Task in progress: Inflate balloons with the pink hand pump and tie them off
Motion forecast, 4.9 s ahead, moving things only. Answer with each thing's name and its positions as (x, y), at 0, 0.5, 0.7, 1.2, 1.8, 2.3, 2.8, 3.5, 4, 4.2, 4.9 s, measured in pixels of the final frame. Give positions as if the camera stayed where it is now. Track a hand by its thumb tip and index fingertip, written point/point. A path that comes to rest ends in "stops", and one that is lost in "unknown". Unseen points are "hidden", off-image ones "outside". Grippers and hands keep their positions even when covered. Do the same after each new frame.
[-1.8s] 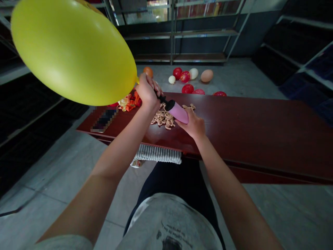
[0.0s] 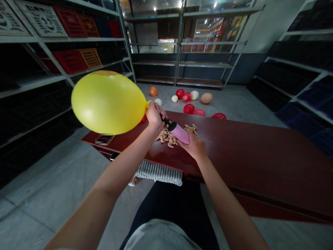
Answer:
yellow balloon: (108, 102) (73, 97) (74, 70) (121, 47) (129, 106) (105, 110) (103, 108) (101, 120) (101, 109) (98, 114) (93, 107)
pink hand pump: (179, 133) (176, 136) (178, 134) (186, 128) (180, 132) (186, 143) (195, 147) (172, 133) (180, 137) (185, 141) (191, 143)
left hand: (155, 101)/(156, 110) (126, 94)/(126, 106) (128, 85)/(129, 101) (171, 86)/(173, 102) (164, 108)/(164, 114) (146, 112)/(146, 119) (140, 109)/(139, 118) (141, 109)/(141, 119) (142, 108)/(140, 116) (139, 108)/(137, 115) (139, 105)/(140, 115)
right hand: (178, 140)/(185, 130) (177, 143)/(182, 134) (178, 142)/(184, 133) (183, 136)/(189, 129) (182, 138)/(185, 131) (191, 150)/(192, 138) (199, 153)/(201, 142) (174, 142)/(179, 131) (182, 145)/(184, 131) (190, 148)/(191, 136) (194, 148)/(194, 138)

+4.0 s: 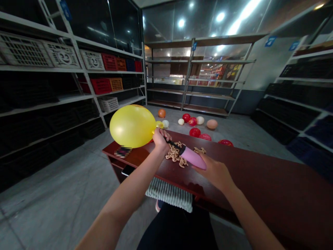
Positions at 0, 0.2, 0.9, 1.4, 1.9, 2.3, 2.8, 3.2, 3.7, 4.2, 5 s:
yellow balloon: (133, 126) (129, 129) (129, 124) (133, 131) (139, 122) (131, 121) (135, 124) (136, 135) (140, 137) (135, 127) (141, 130)
pink hand pump: (193, 157) (198, 161) (203, 163) (189, 154) (192, 156) (206, 164) (206, 158) (195, 149) (194, 151) (220, 157) (208, 150)
left hand: (162, 128)/(161, 135) (159, 128)/(158, 134) (161, 126)/(162, 134) (168, 128)/(168, 136) (165, 128)/(164, 135) (160, 121)/(159, 128) (163, 124)/(163, 131) (170, 128)/(170, 137) (171, 131)/(169, 137) (167, 126)/(164, 132) (179, 126)/(181, 135)
right hand: (194, 165)/(196, 152) (201, 169)/(202, 157) (205, 169)/(204, 160) (190, 161)/(192, 152) (192, 164)/(195, 154) (208, 173)/(209, 163) (209, 166)/(212, 157) (200, 155)/(203, 150) (201, 157)/(202, 148) (225, 164)/(227, 154) (208, 157)/(215, 150)

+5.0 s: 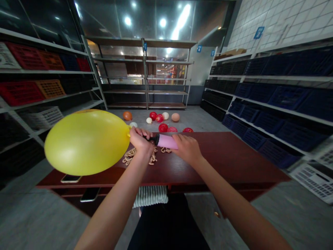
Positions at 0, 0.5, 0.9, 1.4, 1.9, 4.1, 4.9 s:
yellow balloon: (87, 142) (88, 132) (86, 138) (116, 135) hidden (143, 107) (168, 115)
pink hand pump: (167, 142) (172, 145) (182, 147) (170, 137) (175, 147) (160, 158) (160, 158)
left hand: (136, 126)/(139, 135) (129, 127)/(128, 133) (132, 127)/(131, 134) (149, 126)/(149, 131) unknown
right hand: (170, 148)/(173, 140) (176, 149)/(179, 143) (186, 152)/(187, 145) (173, 143)/(177, 136) (177, 152)/(181, 147) (157, 147)/(162, 144) (167, 141)/(163, 137)

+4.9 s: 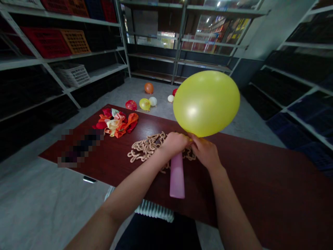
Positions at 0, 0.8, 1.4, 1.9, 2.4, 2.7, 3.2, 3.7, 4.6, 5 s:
yellow balloon: (206, 103) (194, 103) (209, 109) (210, 108) (200, 107) (194, 108) (197, 107) (194, 108) (191, 108) (190, 110)
beige string piece: hidden hidden hidden (168, 128) (183, 124) (188, 130) hidden hidden hidden hidden
left hand: (191, 141)/(185, 142) (187, 132)/(184, 134) (163, 137)/(161, 136) (171, 117)/(170, 119) (185, 124)/(182, 123) (186, 129)/(189, 127) (190, 138)/(193, 127) (186, 132)/(189, 129) (188, 133)/(192, 128) (188, 135)/(188, 131)
right hand: (192, 142)/(187, 134) (187, 131)/(184, 133) (193, 127)/(190, 130) (191, 127)/(187, 130) (182, 132)/(178, 130) (183, 130)/(179, 130) (186, 132)/(184, 128) (185, 130)/(182, 135) (182, 132)/(180, 136) (194, 131)/(179, 140)

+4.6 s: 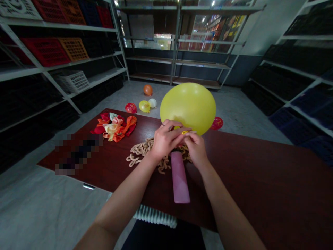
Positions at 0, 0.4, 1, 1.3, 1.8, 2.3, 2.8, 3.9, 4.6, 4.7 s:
yellow balloon: (188, 108) (187, 110) (194, 80) (204, 78) (203, 79) (217, 85) (203, 65) (195, 105) (193, 100) (196, 98)
beige string piece: hidden hidden hidden (188, 91) (178, 118) (192, 108) (206, 104) (196, 99) (188, 101) (190, 101)
left hand: (186, 135)/(190, 129) (186, 136)/(187, 132) (193, 92)/(197, 95) (182, 83)/(188, 93) (176, 88)/(181, 95) (181, 90)/(184, 97) (199, 99)/(197, 109) (191, 95)/(188, 100) (196, 96)/(189, 104) (200, 99)/(194, 107)
right hand: (181, 133)/(179, 138) (192, 132)/(178, 142) (216, 92)/(199, 83) (214, 89)/(199, 101) (177, 112)/(181, 118) (191, 111)/(203, 115) (212, 102)/(224, 109) (212, 99)/(206, 108) (195, 113)/(194, 110) (196, 109)/(195, 111)

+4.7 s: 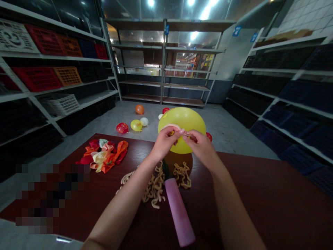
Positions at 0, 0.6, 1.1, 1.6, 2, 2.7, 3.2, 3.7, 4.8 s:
yellow balloon: (182, 127) (176, 123) (179, 122) (184, 116) (179, 118) (182, 133) (174, 118) (175, 112) (183, 112)
beige string piece: (178, 130) (178, 126) (173, 131) (186, 130) (186, 130) (183, 131) (183, 130) (185, 129) (185, 128)
left hand: (186, 130)/(181, 135) (183, 128)/(186, 131) (178, 126)/(168, 127) (185, 133)/(188, 128) (183, 132)/(183, 131) (182, 129)/(180, 128) (187, 137)/(185, 123) (186, 132)/(188, 128) (179, 125)/(178, 127)
right hand: (183, 136)/(183, 137) (178, 136)/(176, 136) (176, 137)/(175, 137) (188, 129)/(186, 130) (188, 130)/(186, 133) (185, 132)/(183, 133) (188, 130)/(185, 129) (186, 132)/(182, 131) (183, 131)/(179, 130)

